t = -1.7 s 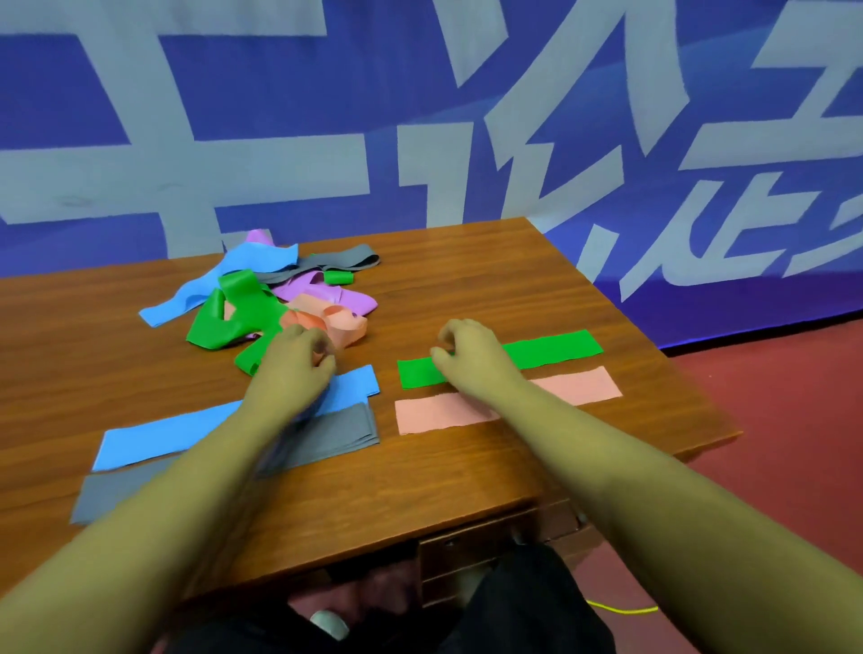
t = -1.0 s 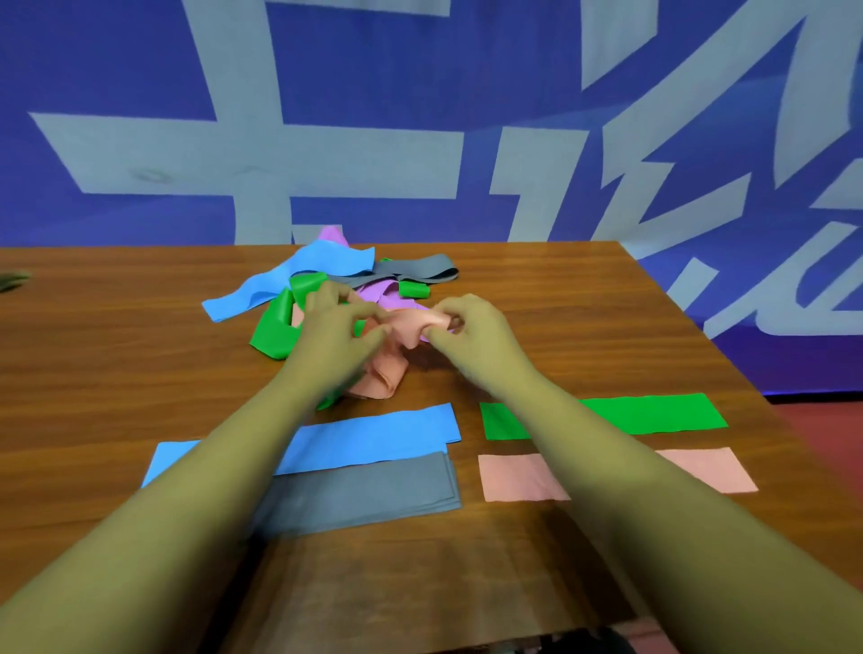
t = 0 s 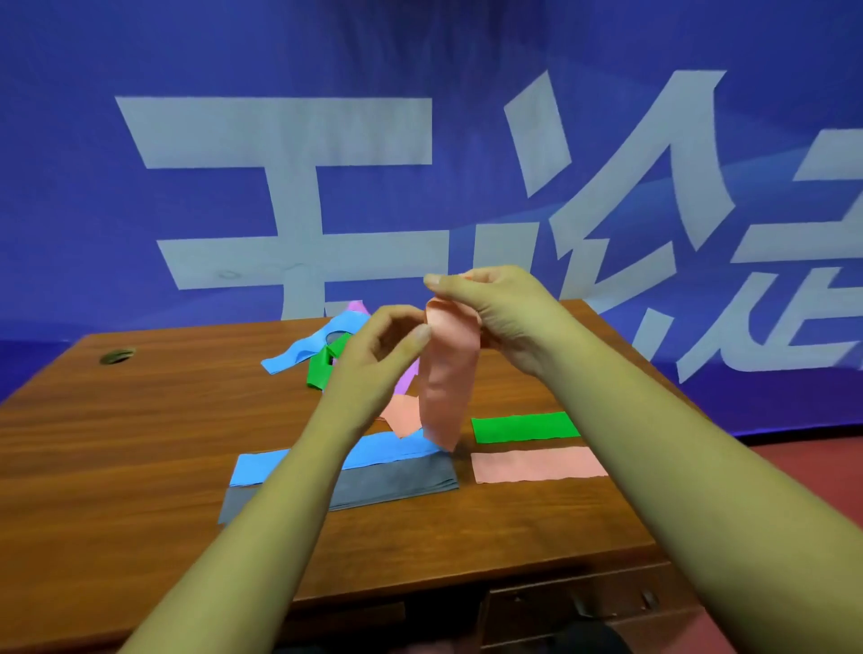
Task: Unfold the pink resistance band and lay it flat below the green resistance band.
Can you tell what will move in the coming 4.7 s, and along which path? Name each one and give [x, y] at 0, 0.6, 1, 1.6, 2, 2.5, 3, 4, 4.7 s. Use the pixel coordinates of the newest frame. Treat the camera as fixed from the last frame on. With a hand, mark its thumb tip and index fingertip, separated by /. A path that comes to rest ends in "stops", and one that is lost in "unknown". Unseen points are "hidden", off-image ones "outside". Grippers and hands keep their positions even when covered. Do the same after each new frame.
pink resistance band: [448, 371] [450, 420] [440, 419] [481, 388] [507, 395] [566, 432] [577, 459] [542, 463] [542, 463]
pink resistance band: [402, 414] [402, 414] [402, 414] [402, 414] [402, 414] [402, 414] [402, 414] [431, 404] [397, 356]
left hand: [432, 325]/[430, 322] [424, 358]/[435, 352] [436, 356]/[437, 351] [470, 423]/[480, 418] [471, 446]/[473, 440] [472, 445]/[477, 433] [478, 454]/[485, 443] [391, 404]/[393, 392] [384, 380]/[382, 381]
right hand: [422, 282]/[434, 298] [445, 355]/[437, 365] [436, 335]/[433, 337] [500, 282]/[505, 292] [577, 294]/[575, 303] [662, 386]/[665, 396] [667, 429]/[671, 436] [475, 398]/[476, 391] [420, 367]/[421, 364]

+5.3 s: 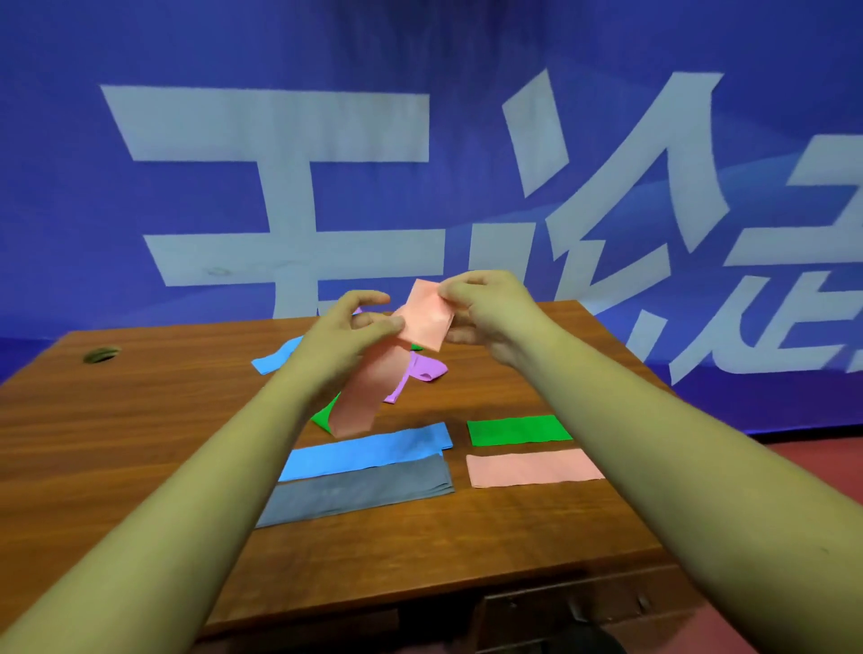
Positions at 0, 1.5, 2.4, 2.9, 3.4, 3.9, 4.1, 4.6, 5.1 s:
pink resistance band: [391, 357] [397, 412] [438, 410] [446, 415] [504, 395] [541, 428] [557, 449] [576, 465] [572, 468]
left hand: [402, 319]/[394, 301] [412, 319]/[411, 332] [446, 340]/[460, 340] [472, 384]/[472, 372] [468, 460]/[469, 451] [451, 444]/[453, 434] [465, 454]/[456, 433] [481, 455]/[484, 450] [477, 451]/[472, 447]
right hand: [442, 295]/[435, 295] [434, 319]/[434, 325] [453, 309]/[450, 315] [480, 307]/[481, 310] [572, 313]/[570, 313] [642, 404]/[641, 403] [652, 434]/[656, 434] [663, 449]/[670, 442] [657, 447]/[664, 430]

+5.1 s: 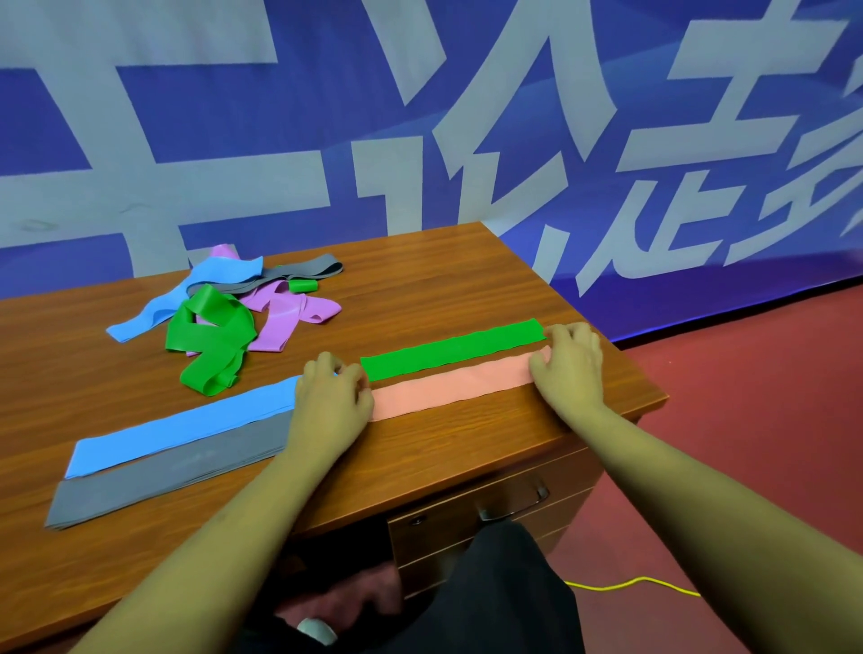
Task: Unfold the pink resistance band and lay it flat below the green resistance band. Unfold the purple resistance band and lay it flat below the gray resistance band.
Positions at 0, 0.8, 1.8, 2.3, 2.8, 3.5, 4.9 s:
purple resistance band: [290, 316] [290, 306] [279, 227] [202, 229] [208, 307] [202, 338] [202, 505]
left hand: [363, 385]/[360, 382] [292, 345]/[277, 335] [261, 209]/[256, 184] [235, 201]/[232, 186] [205, 283]/[193, 244] [230, 334]/[243, 321] [52, 565]/[52, 551]
right hand: [541, 353]/[548, 335] [326, 317]/[325, 303] [255, 121]/[265, 147] [210, 106]/[220, 125] [146, 132]/[171, 156] [173, 181]/[179, 164] [320, 440]/[320, 430]

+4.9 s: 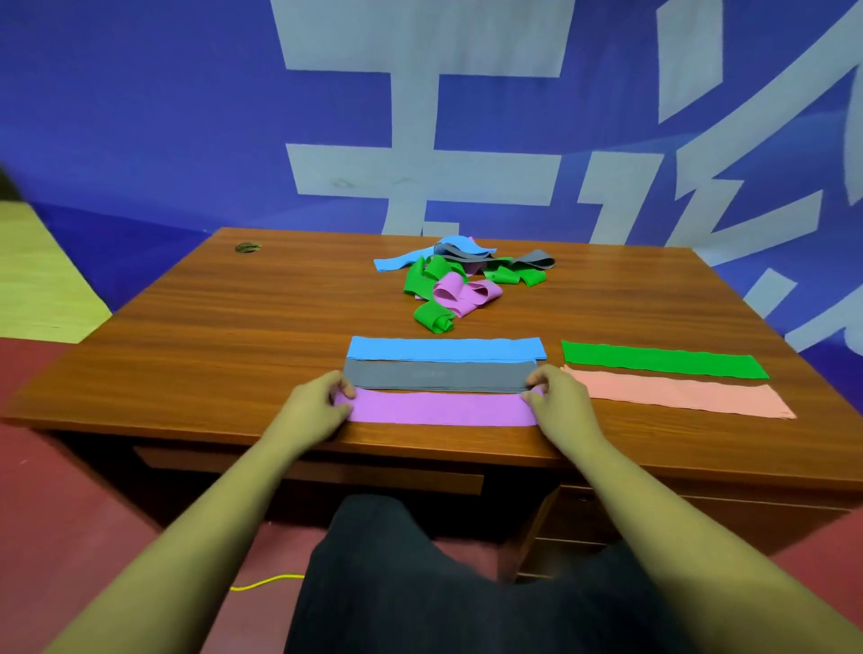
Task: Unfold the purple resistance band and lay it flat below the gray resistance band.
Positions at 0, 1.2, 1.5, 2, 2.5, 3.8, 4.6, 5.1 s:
purple resistance band: [465, 293] [458, 291] [458, 292] [454, 223] [437, 290] [489, 315] [484, 294] [446, 263]
left hand: [344, 409]/[348, 399] [440, 282]/[431, 278] [438, 279]/[439, 278] [440, 205]/[443, 213] [402, 267]/[405, 284] [445, 220]/[445, 221] [452, 198]/[452, 211] [446, 179]/[442, 190]
right hand: [527, 394]/[528, 386] [472, 294]/[476, 276] [483, 287]/[484, 282] [486, 234]/[487, 231] [465, 286]/[467, 298] [476, 231]/[476, 230] [494, 204]/[480, 207] [501, 178]/[496, 178]

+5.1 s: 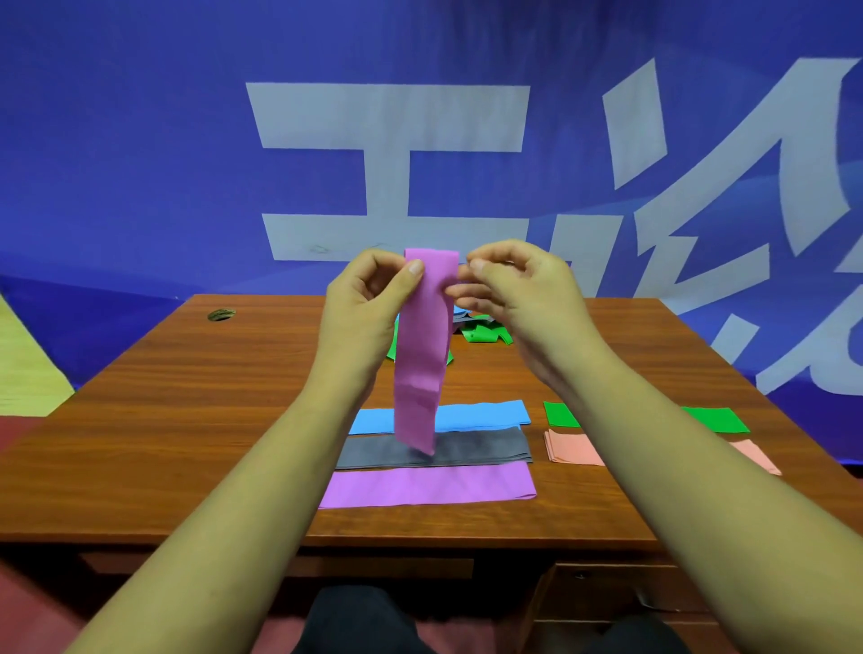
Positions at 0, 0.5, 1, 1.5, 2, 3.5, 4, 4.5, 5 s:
purple resistance band: [423, 348] [411, 355] [435, 373] [461, 371] [428, 381] [435, 388] [440, 387] [435, 423] [417, 472]
left hand: [419, 266]/[416, 278] [412, 248]/[414, 264] [437, 339]/[431, 301] [441, 330]/[438, 333] [432, 282]/[438, 287] [435, 399]/[429, 372] [425, 435]/[422, 417] [351, 454]/[351, 446] [318, 453]/[319, 457]
right hand: [473, 263]/[469, 264] [437, 342]/[439, 343] [465, 303]/[468, 311] [470, 291]/[474, 297] [468, 283]/[473, 278] [482, 275]/[483, 281] [496, 290]/[493, 293] [521, 360]/[516, 360] [521, 450]/[522, 451]

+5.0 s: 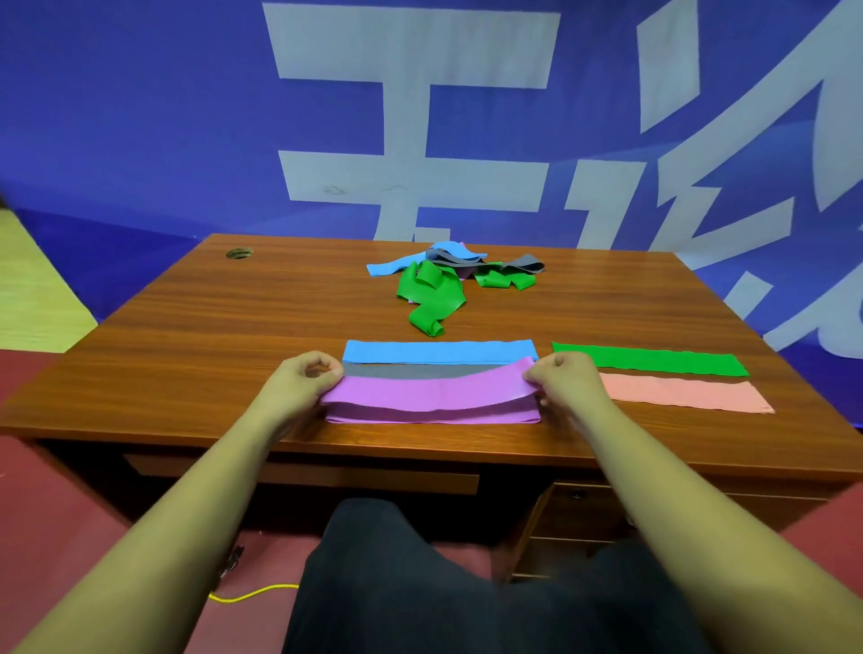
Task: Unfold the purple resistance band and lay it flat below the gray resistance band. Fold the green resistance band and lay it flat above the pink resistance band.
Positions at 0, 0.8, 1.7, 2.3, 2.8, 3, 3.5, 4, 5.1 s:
green resistance band: [434, 309] [434, 309] [433, 297] [433, 224] [461, 239] [468, 227] [490, 262] [507, 265] [623, 315]
left hand: [339, 373]/[341, 376] [336, 401]/[343, 396] [423, 318]/[412, 321] [437, 213]/[426, 220] [453, 174]/[440, 193] [460, 184]/[442, 206] [511, 207]/[513, 226] [514, 249]/[513, 251] [530, 337]/[532, 338]
right hand: [529, 378]/[531, 379] [525, 401]/[525, 388] [445, 333]/[448, 334] [468, 240]/[466, 240] [475, 198]/[480, 200] [489, 189]/[492, 189] [499, 185]/[502, 194] [527, 206]/[540, 212] [704, 297]/[709, 301]

